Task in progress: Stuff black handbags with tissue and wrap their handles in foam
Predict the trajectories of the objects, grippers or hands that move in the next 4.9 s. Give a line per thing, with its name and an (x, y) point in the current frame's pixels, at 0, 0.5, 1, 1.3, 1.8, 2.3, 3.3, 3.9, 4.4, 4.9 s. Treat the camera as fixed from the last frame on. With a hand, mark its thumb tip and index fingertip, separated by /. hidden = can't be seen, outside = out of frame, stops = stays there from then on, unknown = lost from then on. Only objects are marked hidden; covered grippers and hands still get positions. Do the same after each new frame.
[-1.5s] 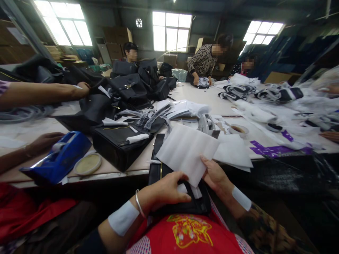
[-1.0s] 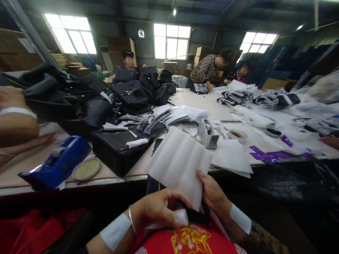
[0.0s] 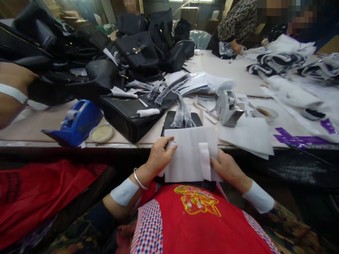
white foam sheet: (191, 154) (191, 146) (185, 151) (185, 151) (186, 152) (182, 154) stops
black handbag with wrapped handles: (186, 152) (185, 151) (184, 151) (184, 150) (185, 154) (182, 154) (179, 149) stops
black strap in translucent sleeve: (179, 116) (179, 116) (179, 116) (179, 116) (179, 116) (179, 116) (178, 109) (238, 62) (260, 91) (189, 19)
left hand: (176, 147)/(176, 140) (162, 162)/(161, 154) (160, 158)/(158, 159) (160, 164)/(157, 161) (159, 162)/(157, 167) (152, 164)/(151, 168) (181, 121)/(179, 125) (177, 119)/(176, 120) (188, 89)/(185, 102) (205, 19)/(205, 36)
right hand: (209, 156)/(208, 155) (208, 155)/(209, 157) (203, 162)/(208, 167) (204, 165)/(212, 171) (193, 148)/(191, 135) (185, 148)/(183, 139) (180, 99)/(178, 108) outside (234, 105)/(222, 98) (211, 83)/(189, 97)

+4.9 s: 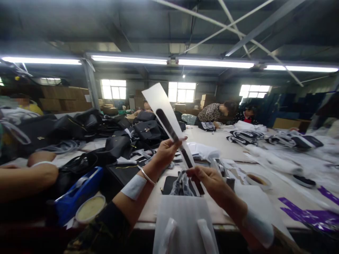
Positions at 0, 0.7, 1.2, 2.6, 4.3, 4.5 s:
black strap in translucent sleeve: (179, 145) (192, 170) (185, 158) (189, 175) (200, 188) (196, 183)
left hand: (186, 142)/(188, 143) (196, 178)/(195, 184) (190, 173)/(189, 178) (185, 188)/(186, 195) (203, 207)/(202, 205) (201, 204)/(193, 209)
right hand: (195, 166)/(184, 172) (189, 152)/(189, 150) (190, 177)/(189, 185) (185, 196)/(190, 202) (188, 198)/(196, 202) (189, 197)/(195, 201)

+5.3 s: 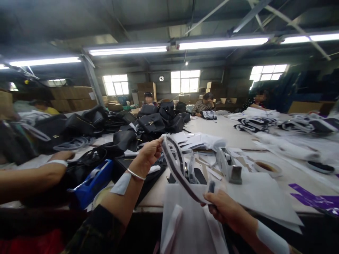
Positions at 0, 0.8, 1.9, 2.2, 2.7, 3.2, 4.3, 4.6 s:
black strap in translucent sleeve: (177, 168) (173, 187) (177, 165) (181, 167) (181, 169) (181, 172) (182, 174) (188, 177)
right hand: (203, 193)/(203, 204) (198, 182)/(203, 188) (190, 198)/(190, 202) (190, 200)/(190, 202) (186, 194)/(189, 199) (186, 198)/(187, 206) (187, 200)/(190, 208) (188, 197)/(190, 202)

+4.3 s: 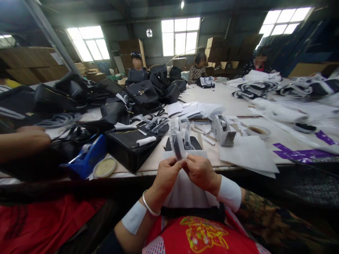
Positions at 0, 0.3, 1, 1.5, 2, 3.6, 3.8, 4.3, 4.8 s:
black strap in translucent sleeve: (177, 143) (183, 144) (178, 147) (176, 150) (182, 155) (177, 151) (178, 153) (182, 159) (180, 165)
left hand: (186, 160)/(183, 166) (187, 167)/(188, 170) (183, 163)/(182, 168) (178, 159)/(176, 165) (184, 170)/(184, 172) (179, 152)/(174, 161) (174, 152)/(172, 163) (176, 185)/(169, 185) (168, 190)/(173, 186)
right hand: (182, 164)/(184, 170) (183, 162)/(185, 166) (181, 167)/(184, 170) (180, 168)/(182, 173) (183, 157)/(186, 161) (177, 163)/(184, 170) (177, 162)/(184, 167) (183, 156)/(189, 161) (179, 164)/(184, 167)

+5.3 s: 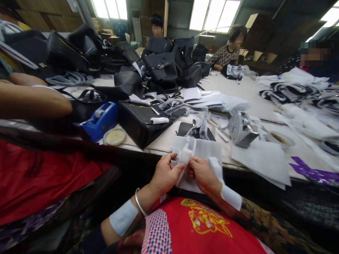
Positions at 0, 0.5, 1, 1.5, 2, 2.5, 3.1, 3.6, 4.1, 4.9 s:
black strap in translucent sleeve: (189, 147) (189, 146) (193, 140) (198, 137) (193, 145) (193, 145) stops
brown cardboard strip: hidden hidden (219, 124) (219, 124) (219, 124) (219, 124) (219, 124) (217, 118) (220, 118) (230, 120)
left hand: (183, 164)/(179, 157) (185, 164)/(187, 167) (188, 164)/(189, 167) (195, 167)/(196, 168) (190, 165)/(188, 166) (189, 164)/(188, 164) (186, 164)/(186, 165) stops
right hand: (185, 158)/(189, 165) (183, 160)/(187, 169) (195, 161)/(192, 154) (187, 171)/(185, 163) (216, 135)/(218, 137) (214, 132)/(217, 133) (215, 127)/(210, 123) (214, 127)/(211, 124) (217, 127)/(213, 124) (223, 136)/(223, 139)

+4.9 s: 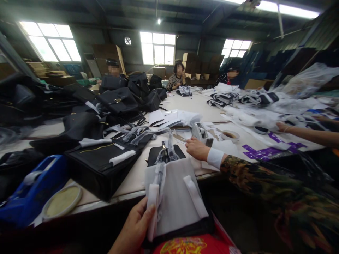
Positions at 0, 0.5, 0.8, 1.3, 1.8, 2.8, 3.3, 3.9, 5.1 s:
black strap in translucent sleeve: (159, 175) (157, 179) (157, 179) (159, 179) (159, 180) (156, 181) (155, 182) (157, 181) (158, 182)
brown cardboard strip: (184, 140) (173, 190) (183, 212) (191, 228) (186, 217) (164, 223) (154, 228) outside (158, 227)
left hand: (156, 203)/(160, 198) (153, 207)/(156, 200) (153, 207)/(156, 202) (151, 207)/(154, 198) (155, 207)/(155, 199) (156, 212)/(154, 200) (155, 214)/(151, 199) (158, 216)/(151, 194) (160, 224)/(155, 212)
right hand: (189, 151)/(190, 153) (186, 187)/(195, 194) (180, 206)/(185, 212) (185, 218)/(184, 230) (182, 209)/(181, 219) (168, 213)/(168, 222) (161, 213)/(158, 221) (148, 216)/(152, 215) (170, 220)/(176, 229)

